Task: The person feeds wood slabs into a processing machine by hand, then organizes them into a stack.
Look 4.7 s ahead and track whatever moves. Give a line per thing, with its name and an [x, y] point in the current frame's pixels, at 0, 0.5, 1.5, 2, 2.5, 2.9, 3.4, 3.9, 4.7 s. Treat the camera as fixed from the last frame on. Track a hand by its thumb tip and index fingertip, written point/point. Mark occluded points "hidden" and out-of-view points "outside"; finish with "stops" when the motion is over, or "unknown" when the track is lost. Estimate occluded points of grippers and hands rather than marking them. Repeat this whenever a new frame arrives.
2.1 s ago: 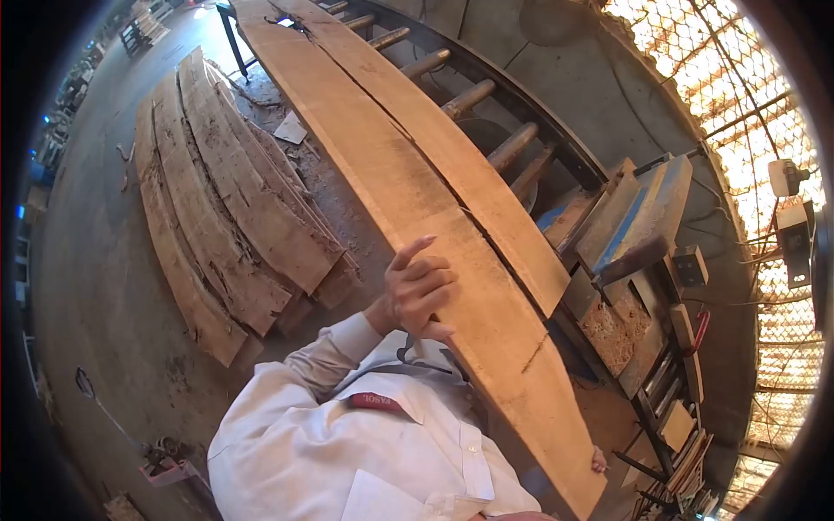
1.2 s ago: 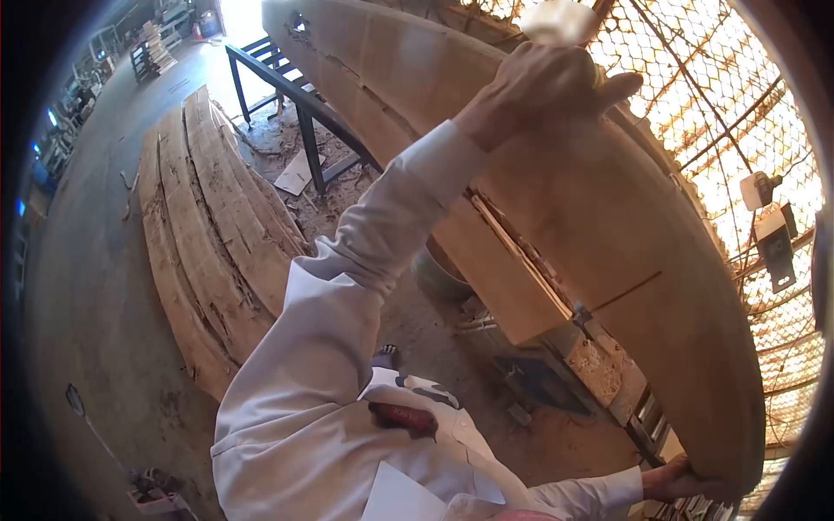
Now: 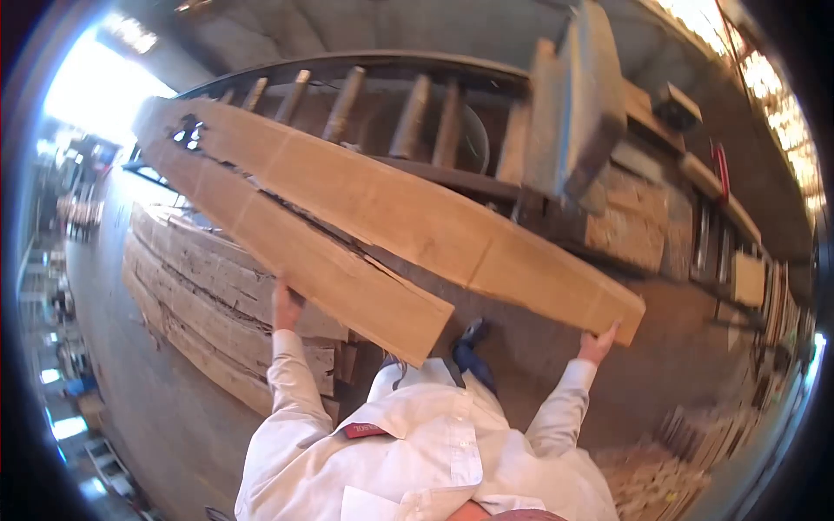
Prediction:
long split wood slab: [306, 208] [271, 213] [380, 226] [390, 188] [393, 175] [401, 173] [414, 168] [428, 168] [429, 186]
left hand: [280, 268]/[294, 265] [290, 273]/[296, 266] [382, 297]/[386, 289] [352, 240]/[358, 236] [351, 228]/[356, 224] [358, 227]/[362, 223] [362, 227]/[365, 225] [433, 254]/[430, 250] [452, 244]/[449, 240]
right hand: [609, 319]/[615, 315] [622, 314]/[611, 312] [669, 298]/[674, 293] [673, 255]/[673, 263] [669, 230]/[677, 230] [671, 225]/[680, 224] [674, 223]/[683, 223] [674, 224]/[683, 223] [676, 217]/[680, 215]

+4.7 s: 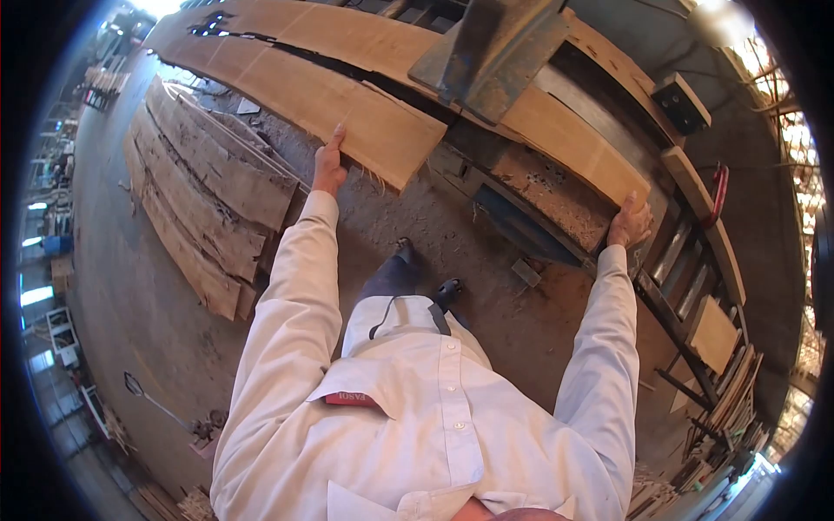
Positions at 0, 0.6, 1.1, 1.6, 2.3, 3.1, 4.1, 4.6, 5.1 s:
long split wood slab: [319, 63] [314, 54] [318, 47] [320, 47] [318, 45] [331, 49] [324, 42] [336, 47] [315, 40]
short tapered wood offcut: hidden hidden hidden [579, 148] [581, 152] [594, 156] [722, 326] [731, 347] [725, 343]
left hand: [340, 126]/[347, 128] [340, 127]/[348, 130] [340, 126]/[348, 129] [340, 126]/[345, 130] [341, 126]/[349, 130] [345, 125]/[354, 129] [352, 145]/[344, 124] [358, 129]/[342, 118] [359, 156]/[348, 126]
right hand: [633, 192]/[643, 199] [633, 192]/[648, 201] [634, 192]/[649, 202] [634, 191]/[650, 202] [635, 192]/[649, 202] [596, 196]/[587, 190] [738, 353]/[731, 349] [696, 332]/[705, 350] [702, 334]/[707, 352]

